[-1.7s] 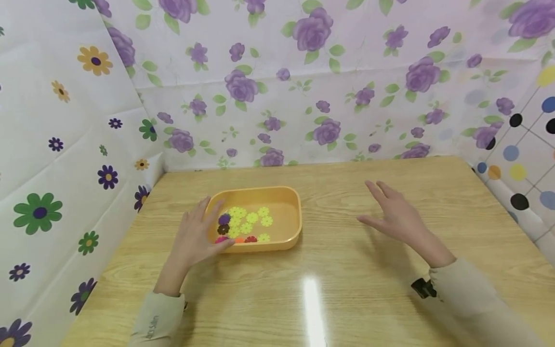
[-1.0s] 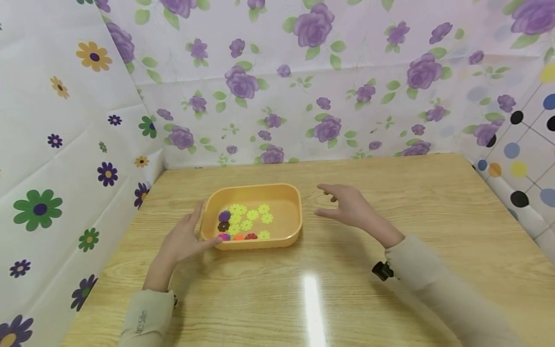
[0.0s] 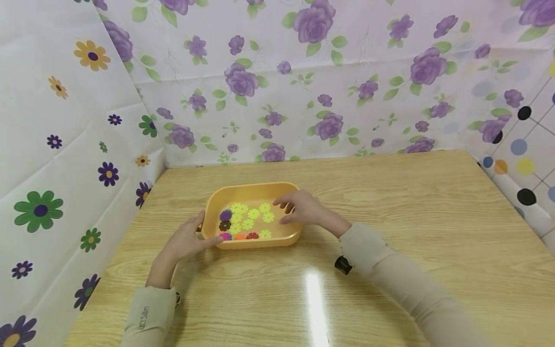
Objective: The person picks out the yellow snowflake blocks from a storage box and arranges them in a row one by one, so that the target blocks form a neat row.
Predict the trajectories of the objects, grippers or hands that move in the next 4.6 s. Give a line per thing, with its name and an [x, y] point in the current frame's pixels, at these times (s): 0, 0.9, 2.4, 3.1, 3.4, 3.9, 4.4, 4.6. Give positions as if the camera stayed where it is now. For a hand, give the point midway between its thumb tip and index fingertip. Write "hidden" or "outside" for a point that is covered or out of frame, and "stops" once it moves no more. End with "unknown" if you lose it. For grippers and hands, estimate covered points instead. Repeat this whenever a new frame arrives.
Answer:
yellow snowflake block: [265, 234] [265, 234] [264, 230] [264, 223] [267, 219] [279, 208] [296, 193] [302, 189]
right hand: [274, 212] [260, 228] [260, 224] [260, 218] [264, 215] [277, 203] [293, 189] [299, 184]

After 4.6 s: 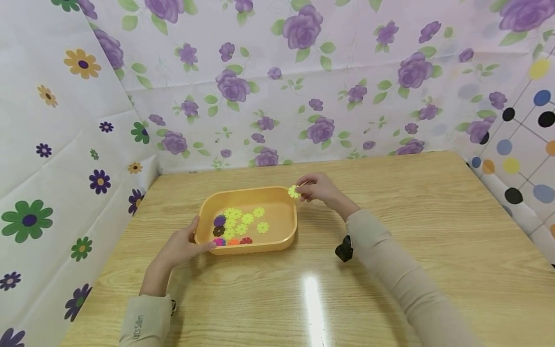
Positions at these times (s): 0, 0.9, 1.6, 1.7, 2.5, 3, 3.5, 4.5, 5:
yellow snowflake block: [294, 192] [307, 185] [314, 191] stops
right hand: [292, 187] [305, 183] [311, 187] [313, 186] [308, 183] [298, 185] [282, 191] [250, 210] [243, 216]

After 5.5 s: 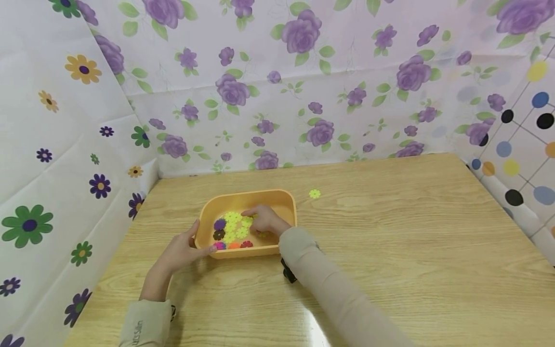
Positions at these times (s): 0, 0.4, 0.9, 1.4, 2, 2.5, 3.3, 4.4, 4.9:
yellow snowflake block: [246, 222] [247, 224] [249, 226] [249, 224] [251, 222] [254, 219] [261, 213] [295, 198] [313, 190]
right hand: [246, 222] [245, 224] [246, 227] [245, 225] [246, 222] [250, 219] [256, 214] [289, 200] [306, 191]

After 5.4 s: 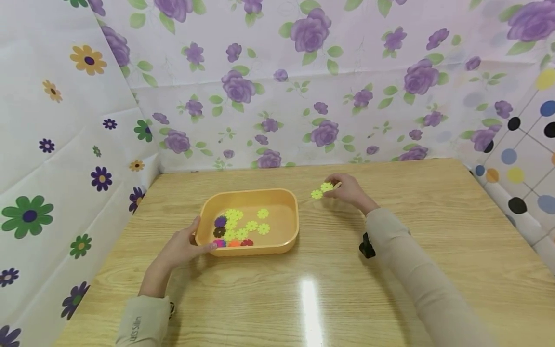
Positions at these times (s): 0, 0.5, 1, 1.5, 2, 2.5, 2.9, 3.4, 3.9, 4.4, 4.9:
right hand: [320, 188] [325, 189] [324, 192] [319, 191] [314, 182] [304, 183] [291, 190] [271, 200] [257, 209] [250, 219] [248, 224]

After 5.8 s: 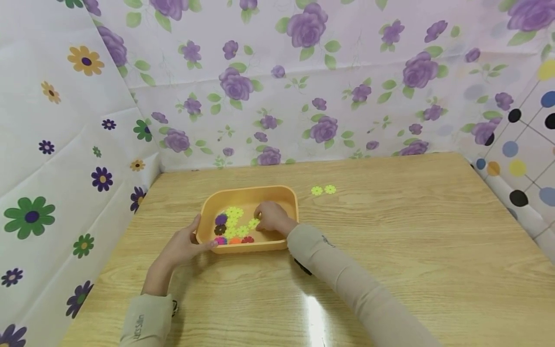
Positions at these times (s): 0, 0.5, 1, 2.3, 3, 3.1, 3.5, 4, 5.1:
yellow snowflake block: [253, 224] [251, 224] [248, 222] [264, 209] [284, 200] [288, 199] [302, 192] [323, 180] [344, 183]
right hand: [253, 223] [253, 219] [248, 217] [267, 205] [285, 195] [288, 194] [303, 188] [322, 177] [343, 180]

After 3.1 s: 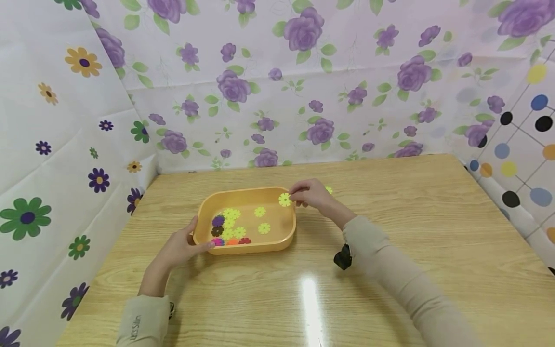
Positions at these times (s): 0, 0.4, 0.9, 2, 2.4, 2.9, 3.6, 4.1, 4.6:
yellow snowflake block: [284, 200] [299, 193] [319, 181] [340, 184] [340, 189] stops
right hand: [285, 195] [300, 189] [319, 178] [340, 181] [339, 186] [341, 187] [330, 180] [318, 183] [303, 188]

